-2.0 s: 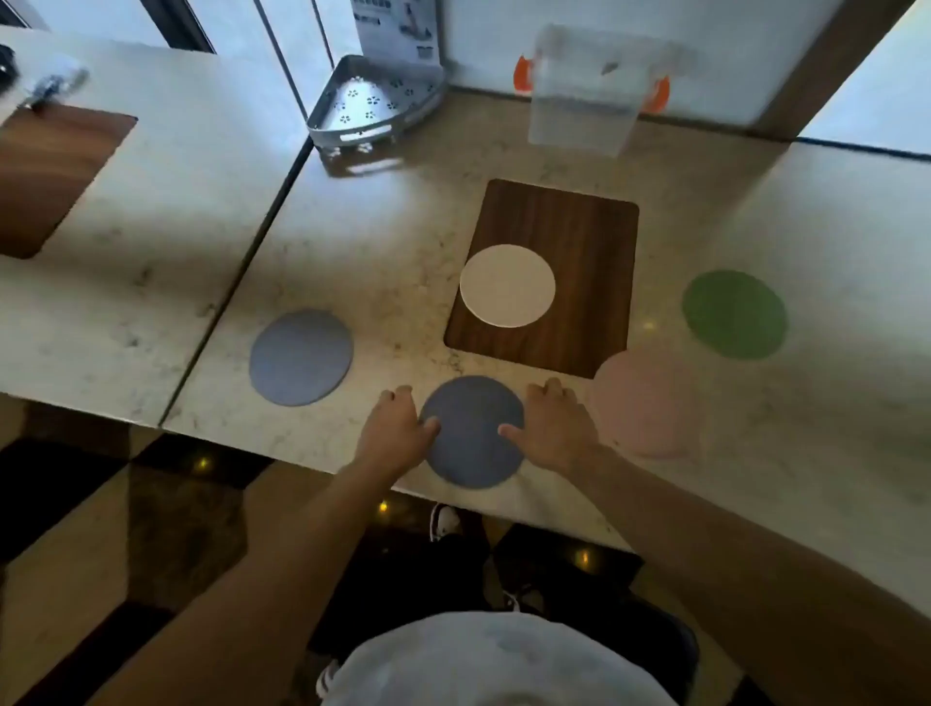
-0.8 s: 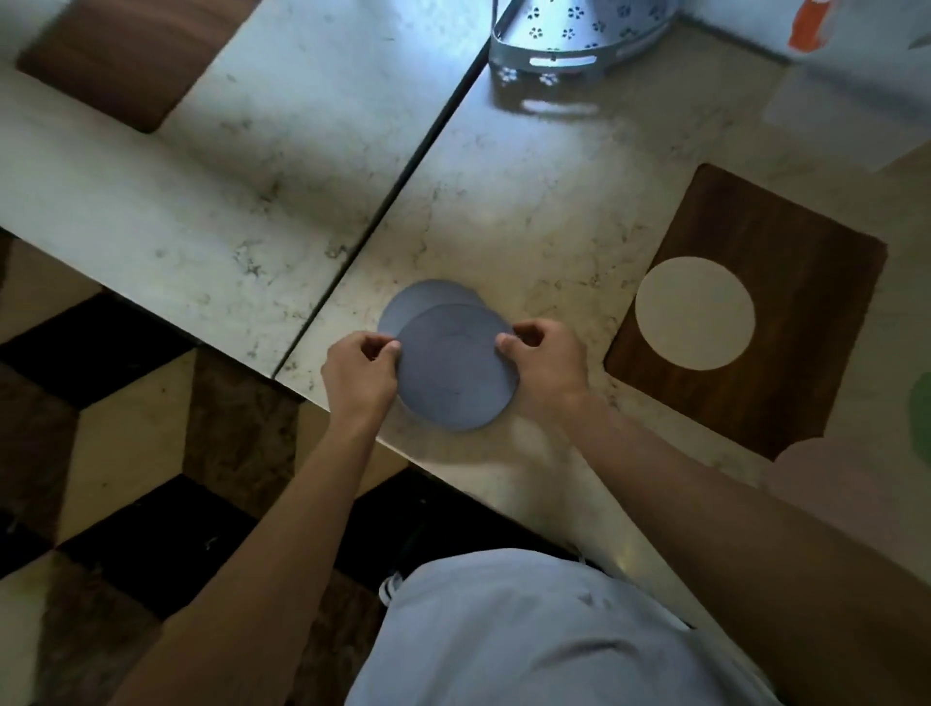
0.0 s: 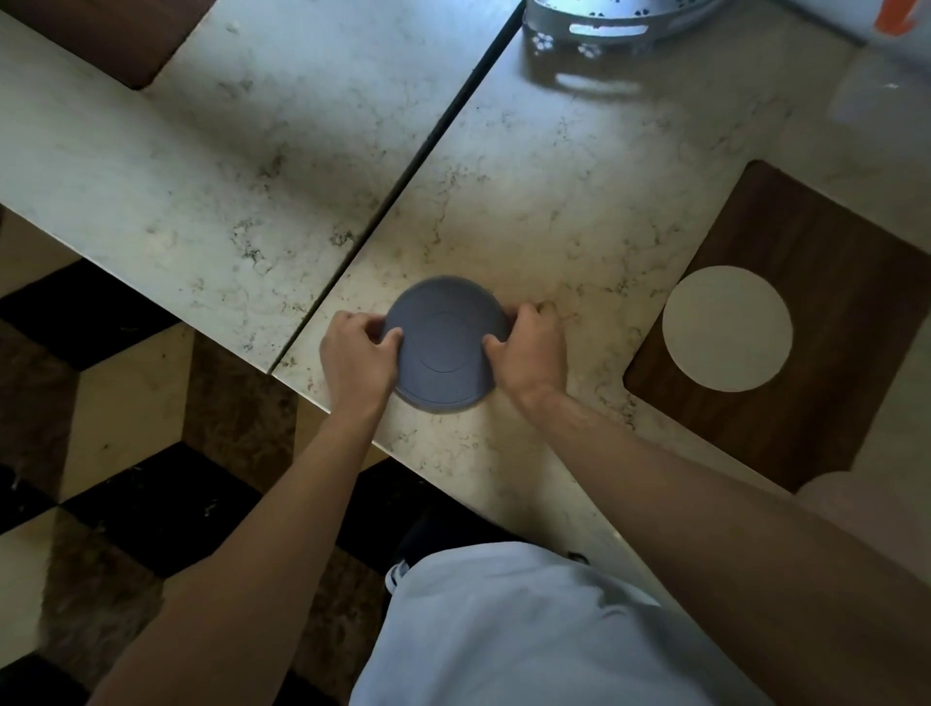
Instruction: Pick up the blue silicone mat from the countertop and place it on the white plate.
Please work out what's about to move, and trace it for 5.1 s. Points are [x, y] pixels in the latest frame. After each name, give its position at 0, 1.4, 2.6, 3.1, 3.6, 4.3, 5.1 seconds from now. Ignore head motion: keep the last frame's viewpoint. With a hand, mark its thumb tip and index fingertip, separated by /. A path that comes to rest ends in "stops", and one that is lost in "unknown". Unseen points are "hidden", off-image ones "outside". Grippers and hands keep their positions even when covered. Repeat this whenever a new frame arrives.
dark blue-gray round silicone mat: [444, 345] outside outside outside [900, 533] [853, 549] [853, 510]
left hand: [399, 325]/[387, 318] outside outside outside [889, 479]/[876, 465] [831, 497]/[808, 495] [818, 449]/[827, 447]
right hand: [489, 333]/[510, 315] outside outside outside outside [926, 578]/[919, 578] [916, 521]/[907, 515]

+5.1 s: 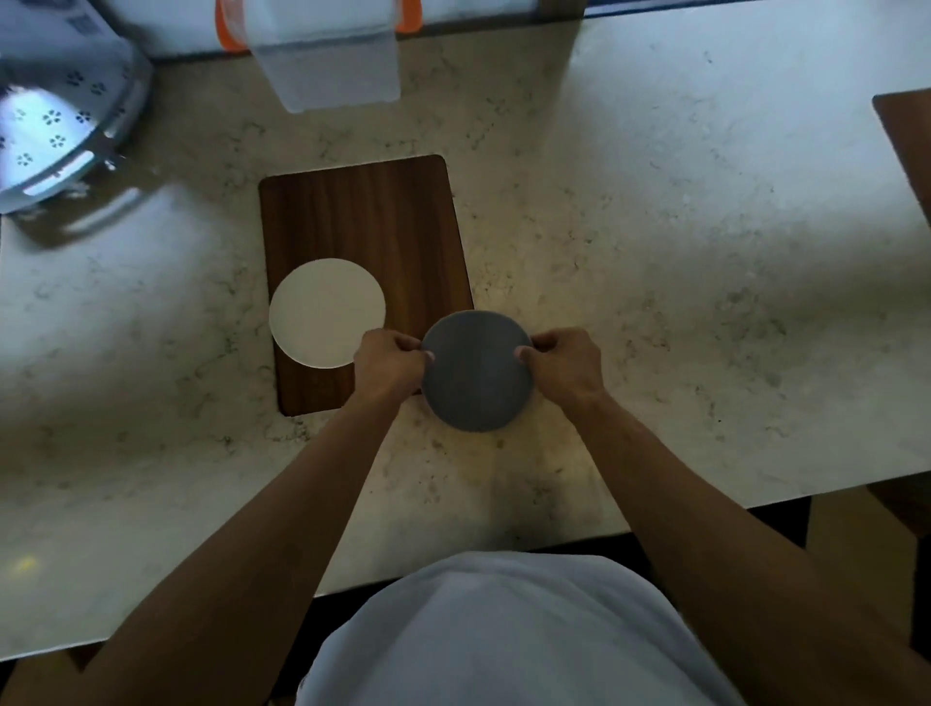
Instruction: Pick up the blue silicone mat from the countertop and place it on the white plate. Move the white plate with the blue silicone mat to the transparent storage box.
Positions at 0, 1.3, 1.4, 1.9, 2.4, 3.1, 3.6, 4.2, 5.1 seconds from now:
dark blue-gray round silicone mat: [477, 370] [324, 312] [323, 312] [326, 313] [328, 316] [315, 294] [274, 93] outside outside
left hand: [425, 350]/[421, 347] [273, 304]/[268, 304] [275, 304]/[271, 305] [273, 317]/[273, 323] [282, 306]/[279, 313] [267, 291]/[270, 296] [216, 60]/[210, 63] outside outside
right hand: [514, 345]/[516, 342] [363, 285]/[372, 286] [361, 283]/[371, 284] [358, 291]/[374, 296] [377, 287]/[372, 293] [357, 258]/[350, 263] [333, 41]/[332, 68] outside outside

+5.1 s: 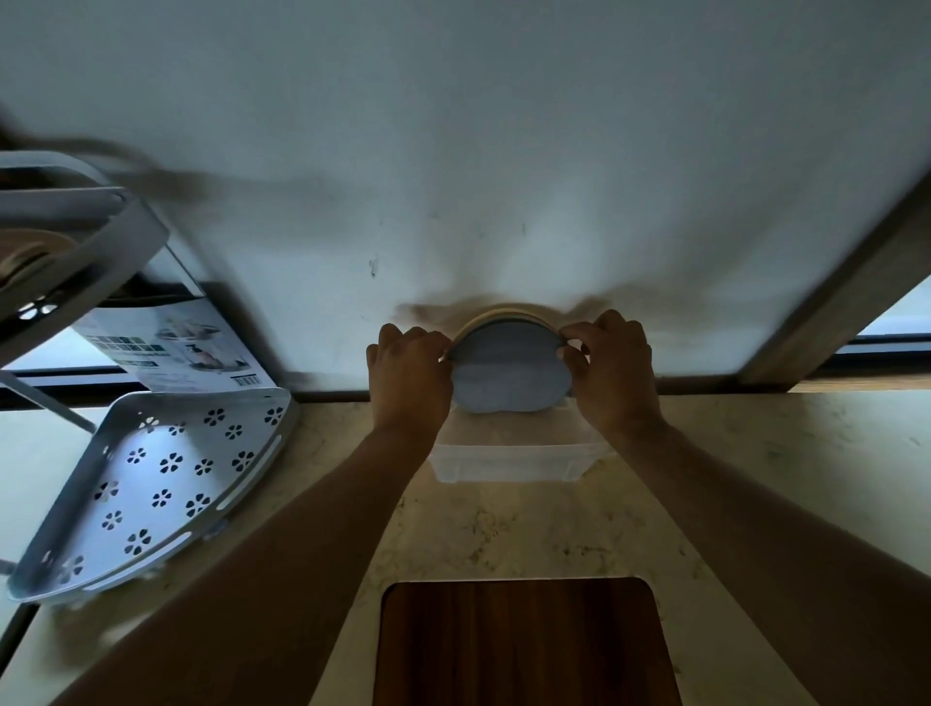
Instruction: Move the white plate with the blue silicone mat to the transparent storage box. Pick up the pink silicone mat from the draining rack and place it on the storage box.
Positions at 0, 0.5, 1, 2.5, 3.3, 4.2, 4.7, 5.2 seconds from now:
dark blue-gray round silicone mat: [509, 367] [510, 362] [508, 368] [491, 382] stops
pink lettered silicone mat with hanging tab: [29, 252] [29, 252] [29, 252] [29, 252] [72, 291] [333, 309] [477, 360] [512, 330]
left hand: [440, 356]/[445, 346] [442, 355]/[444, 346] [440, 356]/[442, 344] [6, 367]/outside outside outside [349, 331]/[353, 314] [438, 291]/[449, 284]
right hand: [568, 345]/[566, 335] [572, 338]/[569, 328] [568, 343]/[569, 334] [95, 288]/[127, 309] outside [47, 179]/[34, 233] [491, 304]/[502, 317] [588, 275]/[597, 299]

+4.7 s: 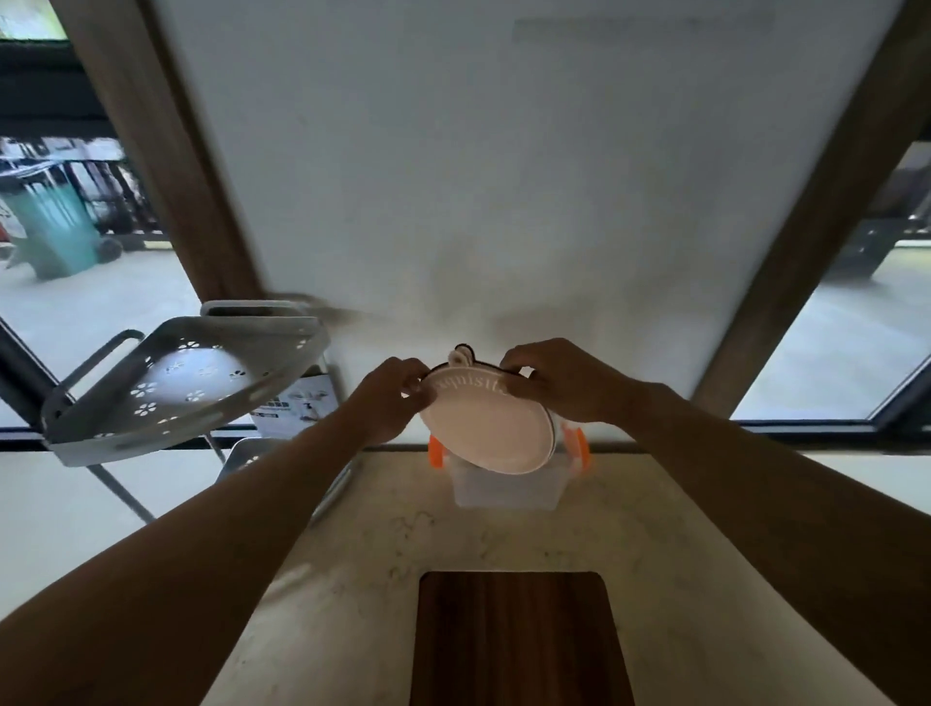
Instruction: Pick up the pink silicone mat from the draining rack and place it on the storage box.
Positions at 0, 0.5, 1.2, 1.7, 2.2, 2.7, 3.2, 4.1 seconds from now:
pink lettered silicone mat with hanging tab: [487, 419] [510, 403] [506, 433] [506, 429] [507, 428] [504, 433] stops
left hand: [433, 390]/[432, 383] [471, 374]/[476, 370] [470, 404]/[475, 399] [470, 400]/[473, 395] [473, 404]/[475, 396] [471, 416]/[471, 402] [472, 418]/[473, 405] [483, 420]/[474, 399]
right hand: [502, 378]/[506, 384] [549, 368]/[554, 380] [539, 403]/[538, 403] [541, 402]/[539, 396] [537, 404]/[538, 393] [534, 417]/[537, 403] stops

